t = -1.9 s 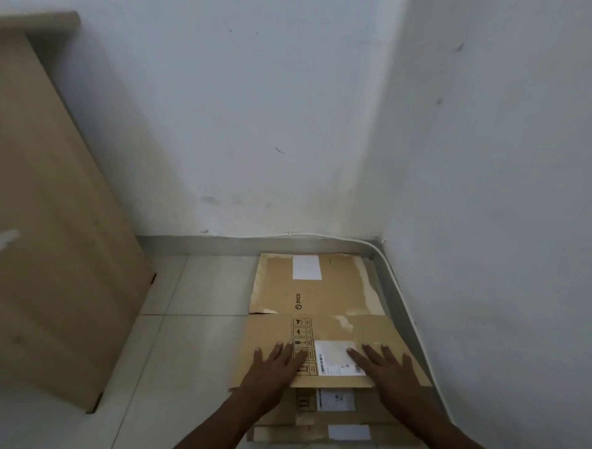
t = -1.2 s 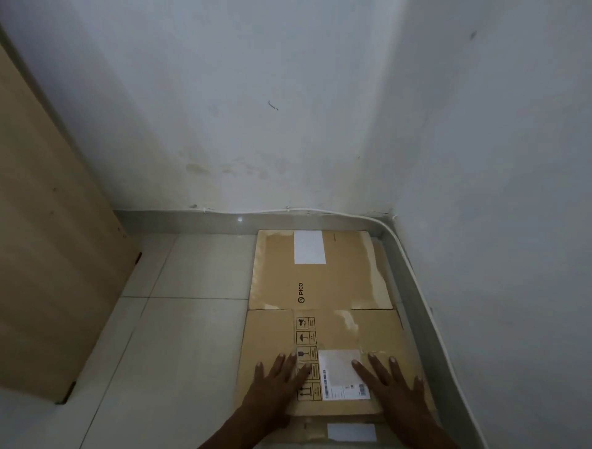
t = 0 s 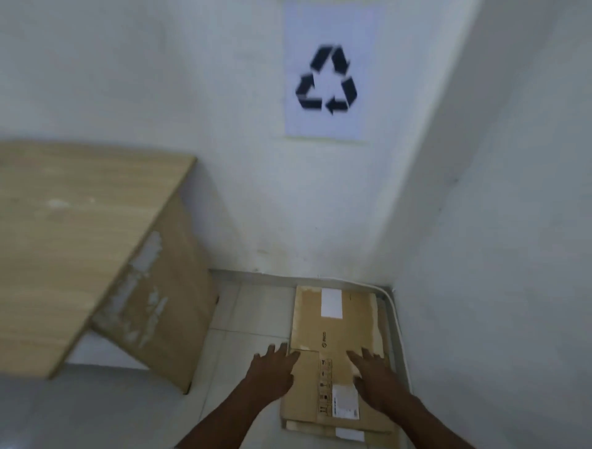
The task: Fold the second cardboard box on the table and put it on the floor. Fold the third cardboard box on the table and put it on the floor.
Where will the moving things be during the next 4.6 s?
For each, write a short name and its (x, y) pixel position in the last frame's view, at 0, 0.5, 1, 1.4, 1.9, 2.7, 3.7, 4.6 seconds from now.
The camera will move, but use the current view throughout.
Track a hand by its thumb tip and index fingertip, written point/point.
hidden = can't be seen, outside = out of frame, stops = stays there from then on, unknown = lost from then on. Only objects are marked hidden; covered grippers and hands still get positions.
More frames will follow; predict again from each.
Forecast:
left hand: (289, 374)/(296, 347) (169, 239)/(197, 212) outside outside outside outside outside outside
right hand: (355, 377)/(349, 347) (290, 227)/(279, 185) outside outside outside outside outside outside

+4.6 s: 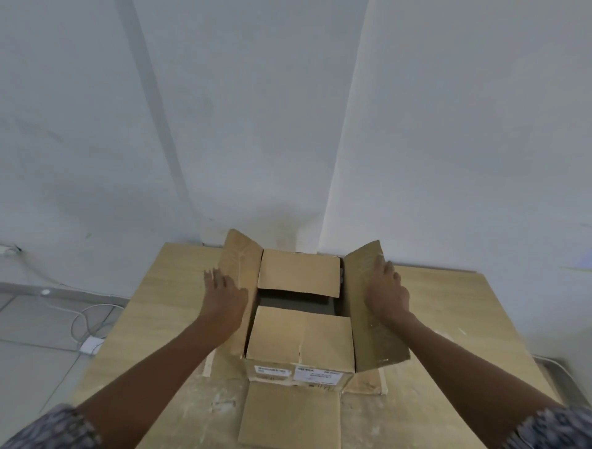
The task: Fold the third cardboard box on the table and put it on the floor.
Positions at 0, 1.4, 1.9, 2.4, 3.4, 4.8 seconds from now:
cardboard box with battery warning mark and two shipping labels: (301, 319) (296, 327) (298, 341) (298, 342) (331, 329) (329, 329)
left hand: (229, 301)/(234, 291) (269, 333)/(222, 293) (288, 307)/(252, 272) (271, 290)/(276, 283) (297, 299)/(301, 281) (323, 311)/(311, 269)
right hand: (376, 286)/(381, 260) (317, 255)/(321, 257) (271, 273)/(276, 277) (287, 307)/(271, 264) (370, 281)/(364, 253) (329, 291)/(330, 280)

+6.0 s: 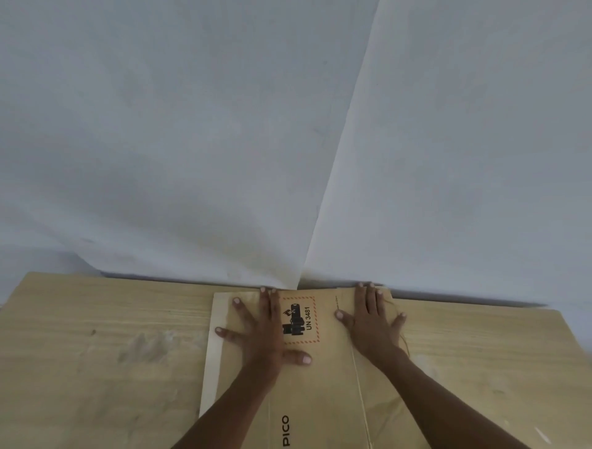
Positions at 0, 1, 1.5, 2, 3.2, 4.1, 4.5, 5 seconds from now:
cardboard box with battery warning mark and two shipping labels: (310, 398) outside outside outside outside outside outside outside
left hand: (314, 363)/(270, 290) outside outside outside outside outside outside outside
right hand: (339, 307)/(364, 282) outside outside outside outside outside outside outside

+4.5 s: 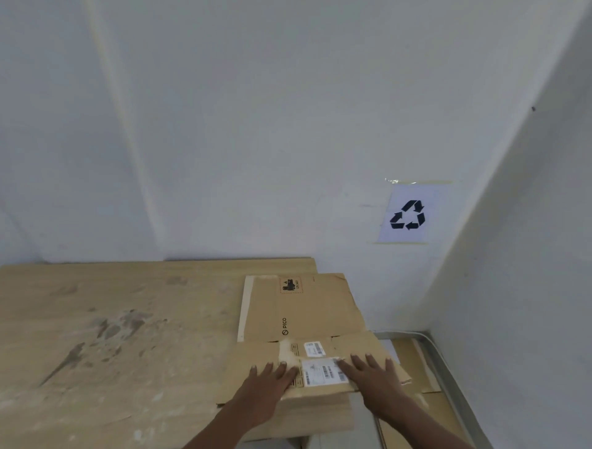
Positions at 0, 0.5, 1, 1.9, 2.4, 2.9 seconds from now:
cardboard box with battery warning mark and two shipping labels: (305, 335) (381, 320) (475, 342) (442, 393) (424, 398) (419, 397)
left hand: (267, 387)/(294, 361) (353, 365)/(371, 337) (448, 373)/(461, 348) (424, 419)/(436, 402) (413, 434)/(420, 415) (418, 448)/(420, 425)
right hand: (369, 381)/(340, 353) (442, 355)/(415, 329) (523, 368)/(498, 339) (481, 420)/(463, 399) (455, 430)/(442, 411) (451, 445)/(439, 419)

